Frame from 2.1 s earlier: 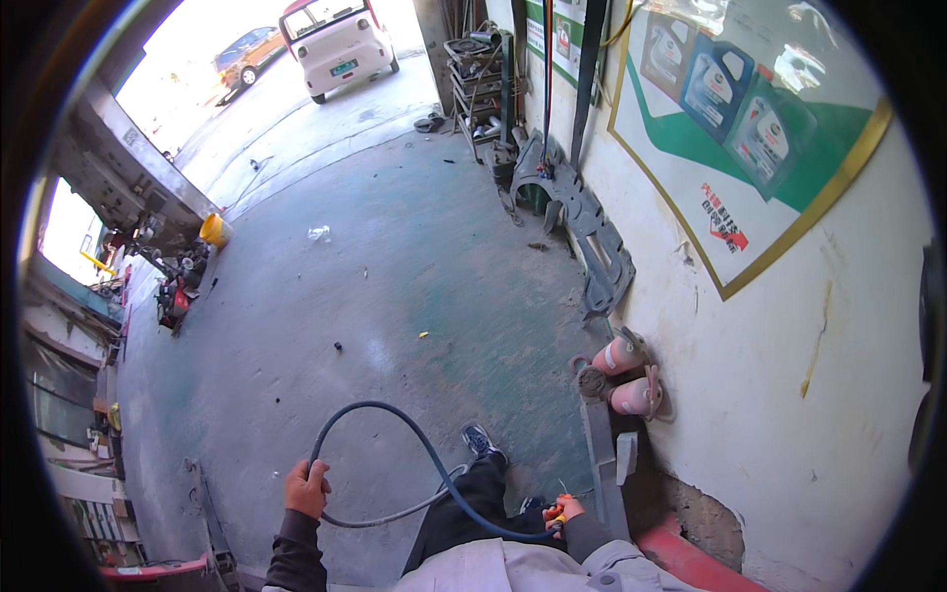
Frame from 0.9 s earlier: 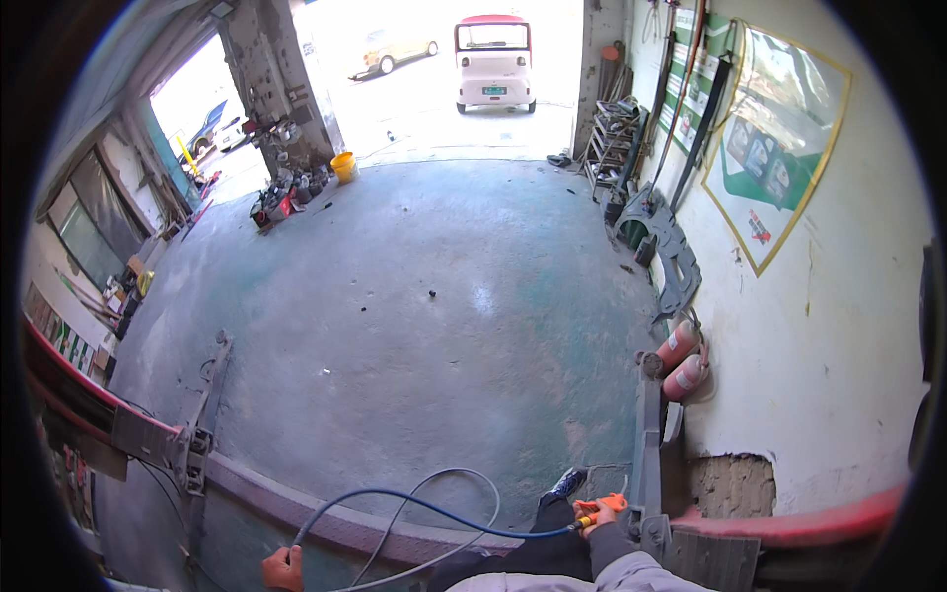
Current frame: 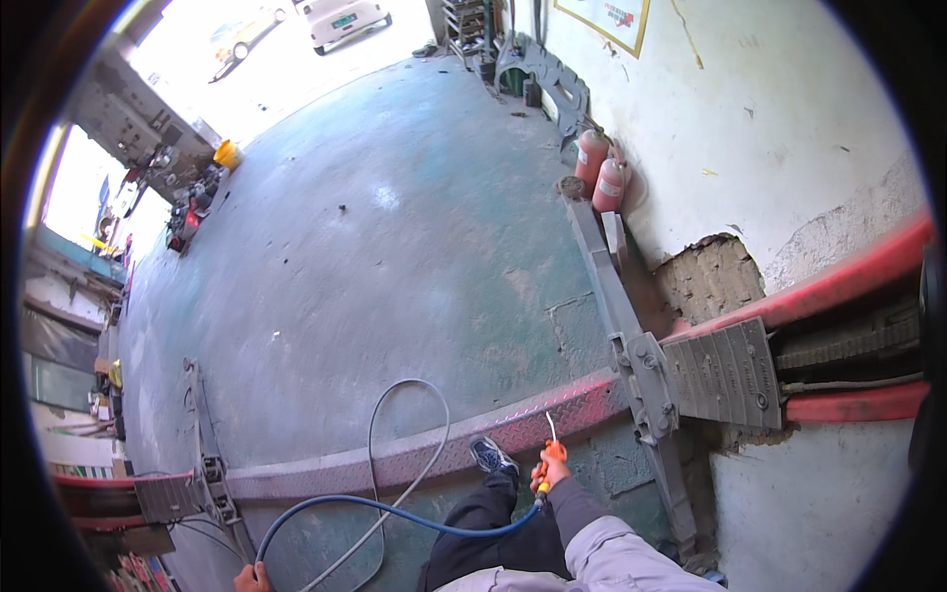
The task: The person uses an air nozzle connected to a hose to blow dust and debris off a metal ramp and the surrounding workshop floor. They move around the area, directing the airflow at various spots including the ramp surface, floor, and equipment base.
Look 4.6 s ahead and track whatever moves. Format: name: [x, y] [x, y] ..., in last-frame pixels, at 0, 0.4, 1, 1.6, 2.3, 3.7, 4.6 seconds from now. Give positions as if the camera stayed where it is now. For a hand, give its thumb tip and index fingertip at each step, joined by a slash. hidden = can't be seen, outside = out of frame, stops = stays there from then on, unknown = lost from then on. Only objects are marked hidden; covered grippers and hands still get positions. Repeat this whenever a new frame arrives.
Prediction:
orange air blow gun: [553, 453] [497, 463] outside [329, 577] [311, 531] [411, 564] [415, 559]
blue air hose: [388, 508] [411, 495] [323, 566] outside outside outside outside
left hand: [257, 563]/[256, 580] outside outside outside outside outside outside
right hand: [540, 454]/[539, 461] [486, 479]/[489, 485] outside/[371, 589] [330, 579]/[329, 567] [314, 541]/[314, 525] [419, 576]/[413, 566] [421, 569]/[420, 561]

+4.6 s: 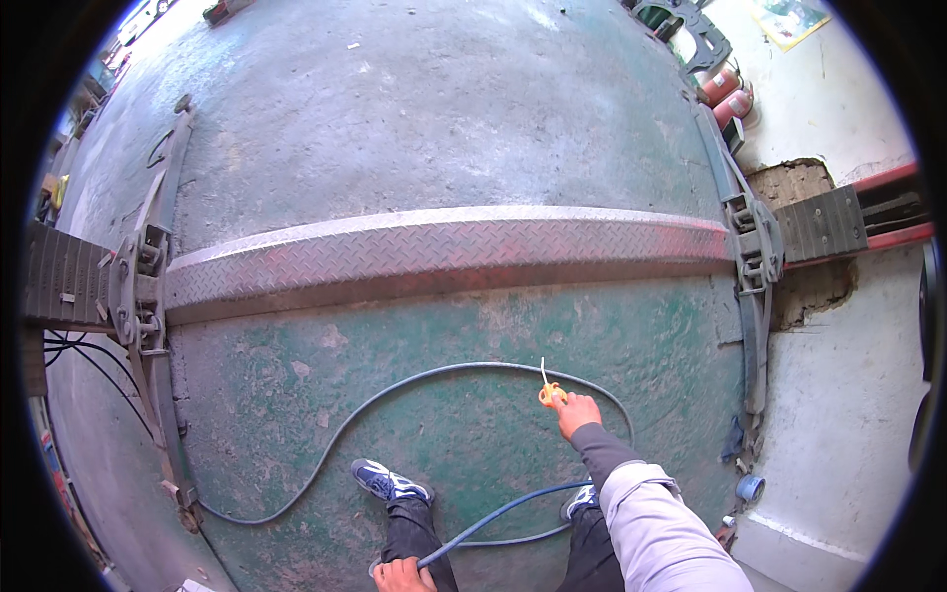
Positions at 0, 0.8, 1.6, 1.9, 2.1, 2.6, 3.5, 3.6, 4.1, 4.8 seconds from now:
orange air blow gun: [550, 395] [421, 398] [435, 382] [415, 358] [424, 359] [501, 399] [590, 413] [587, 411] [611, 408] [563, 355]
blue air hose: [496, 514] [445, 511] [446, 509] [438, 494] [442, 494] [478, 511] [503, 461] [516, 484] [593, 496] [548, 376]
left hand: [426, 569]/[415, 562] [416, 568]/[406, 563] [412, 566]/[403, 562] [414, 568]/[402, 562] [414, 569]/[403, 562] [425, 572]/[416, 567] [397, 564]/[377, 550] [412, 569]/[393, 556] [563, 499]/[547, 496] [510, 414]/[495, 423]
right hand: [563, 413]/[559, 400] [441, 418]/[429, 399] [455, 404]/[443, 383] [432, 386]/[424, 361] [442, 386]/[434, 364] [514, 425]/[508, 403] [595, 403]/[576, 413] [590, 403]/[574, 411] [616, 408]/[602, 412] [567, 353]/[557, 352]

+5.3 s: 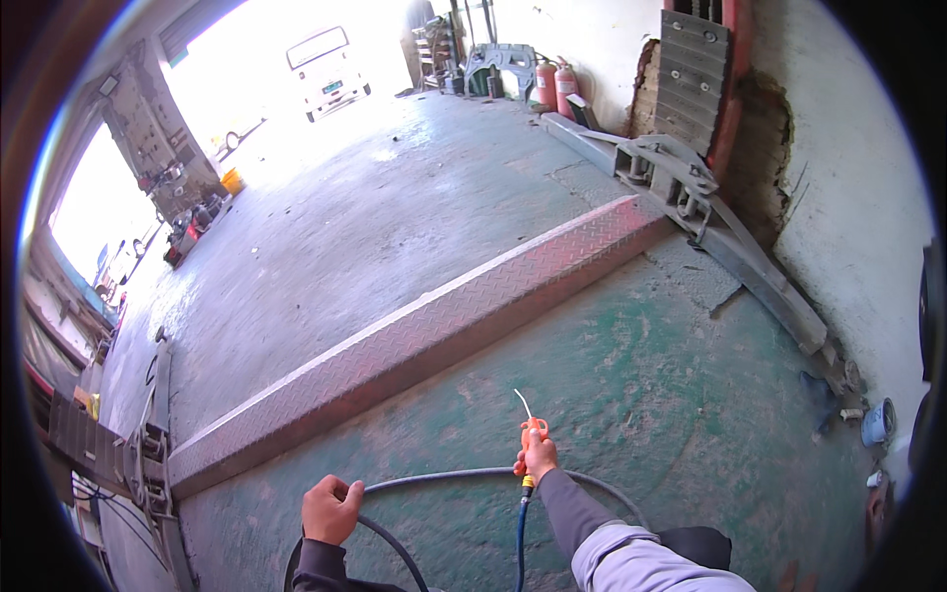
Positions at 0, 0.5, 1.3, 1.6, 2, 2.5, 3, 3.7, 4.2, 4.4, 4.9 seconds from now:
orange air blow gun: [533, 434] [635, 399] [640, 388] [644, 384] [634, 380] [635, 381] [695, 363] [609, 374] [578, 380] [564, 385] [562, 386]
blue air hose: [451, 474] [518, 468] [527, 469] [526, 468] [522, 468] [535, 469] [547, 468] [518, 467] [495, 469] [482, 469] [476, 470]
left hand: [359, 486]/[346, 496] [384, 475]/[369, 486] [396, 476]/[380, 487] [398, 475]/[382, 486] [398, 476]/[383, 487] [400, 475]/[385, 485] [397, 480]/[381, 491] [395, 486]/[378, 497] [381, 491]/[365, 501] stops
right hand: [535, 431]/[525, 434] [639, 392]/[627, 401] [642, 380]/[630, 390] [646, 375]/[634, 387] [638, 373]/[626, 386] [638, 373]/[626, 381] [697, 350]/[684, 365] [610, 364]/[597, 378] [583, 369]/[572, 378] [567, 375]/[555, 382] [561, 379]/[550, 385]

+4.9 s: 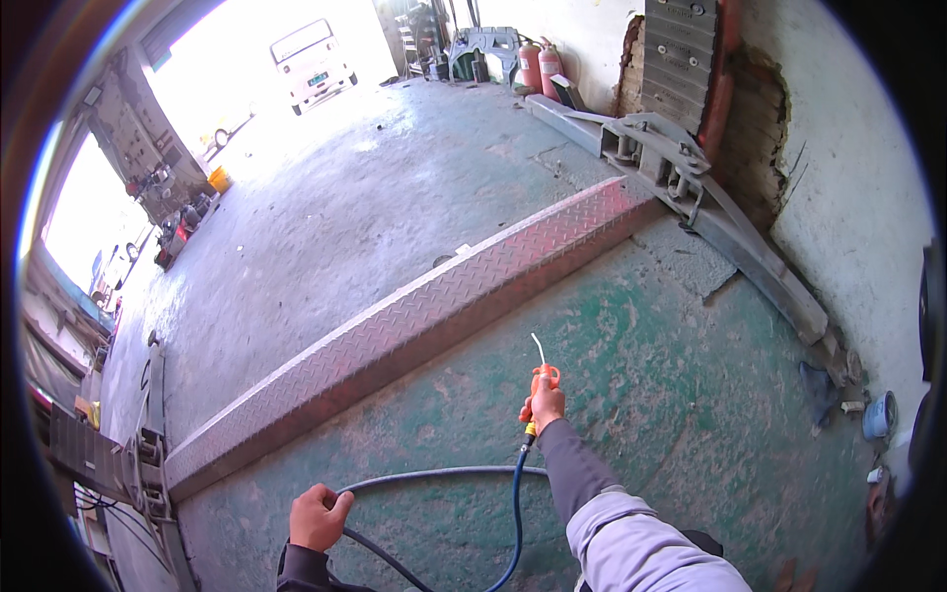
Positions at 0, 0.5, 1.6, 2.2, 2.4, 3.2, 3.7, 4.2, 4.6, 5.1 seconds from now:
orange air blow gun: [545, 380] [503, 409] [544, 380] [507, 413] [479, 430] [476, 425] [426, 420] [436, 408] [422, 412] [446, 401]
blue air hose: [451, 471] [435, 472] [442, 473] [428, 473] [412, 476] [399, 476] [362, 481] [372, 485] [361, 479] [371, 477]
left hand: [349, 497]/[335, 507] [351, 498]/[336, 508] [350, 498]/[337, 508] [351, 499]/[336, 509] [347, 502]/[334, 512] [332, 510]/[321, 520] [300, 520]/[294, 530] unknown
right hand: [543, 373]/[531, 379] [500, 404]/[493, 411] [543, 374]/[533, 379] [505, 408]/[497, 411] [476, 426]/[469, 429] [473, 421]/[466, 423] [423, 414]/[419, 427] [430, 403]/[426, 404] [419, 409]/[415, 416] [442, 395]/[437, 405]

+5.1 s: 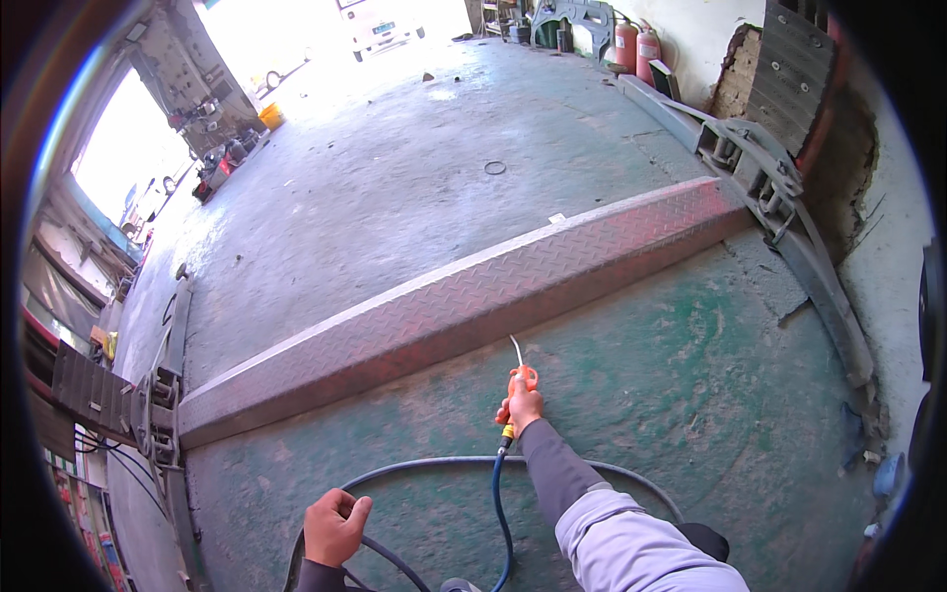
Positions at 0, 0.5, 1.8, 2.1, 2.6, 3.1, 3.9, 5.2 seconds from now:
orange air blow gun: [522, 380] [574, 357] [642, 323] [662, 312] [691, 300] [713, 291] [647, 315] [681, 292]
blue air hose: [436, 460] [465, 458] [573, 450] [593, 447] [628, 442] [638, 435] [570, 447] [603, 440]
left hand: [365, 502]/[353, 512] [389, 488]/[376, 497] [484, 504]/[464, 515] [491, 506]/[467, 518] [522, 490]/[494, 508] [516, 503]/[488, 519] [473, 530]/[449, 544] [498, 520]/[473, 532]
right hand: [520, 374]/[510, 383] [576, 347]/[566, 352] [644, 317]/[632, 319] [661, 306]/[650, 309] [693, 292]/[678, 300] [713, 284]/[703, 287] [648, 306]/[634, 318] [683, 286]/[670, 289]

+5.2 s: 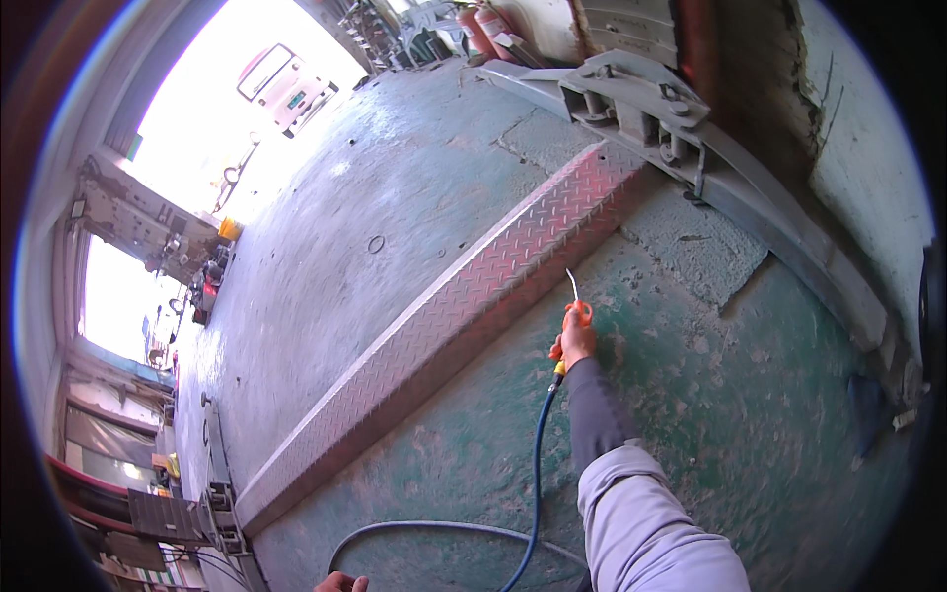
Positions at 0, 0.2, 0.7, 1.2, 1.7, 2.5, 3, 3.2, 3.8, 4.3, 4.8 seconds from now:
orange air blow gun: [577, 315] [561, 333] [492, 399] [432, 449] [391, 473] [331, 516] [311, 523] [305, 526] [318, 521] outside outside
blue air hose: [444, 524] [430, 525] [383, 530] [348, 535] [341, 547] outside outside outside outside outside outside
left hand: [364, 579]/[356, 585] [359, 583]/[351, 588] outside outside [329, 574]/[333, 577] outside outside outside outside outside unknown
right hand: [574, 309]/[565, 314] [555, 327]/[546, 335] [486, 393]/[483, 395] [425, 446]/[426, 446] [393, 482]/[390, 460] [336, 526]/[335, 510] [316, 529]/[315, 518] [313, 534]/[310, 522] [324, 528]/[321, 513] outside/[263, 591] outside

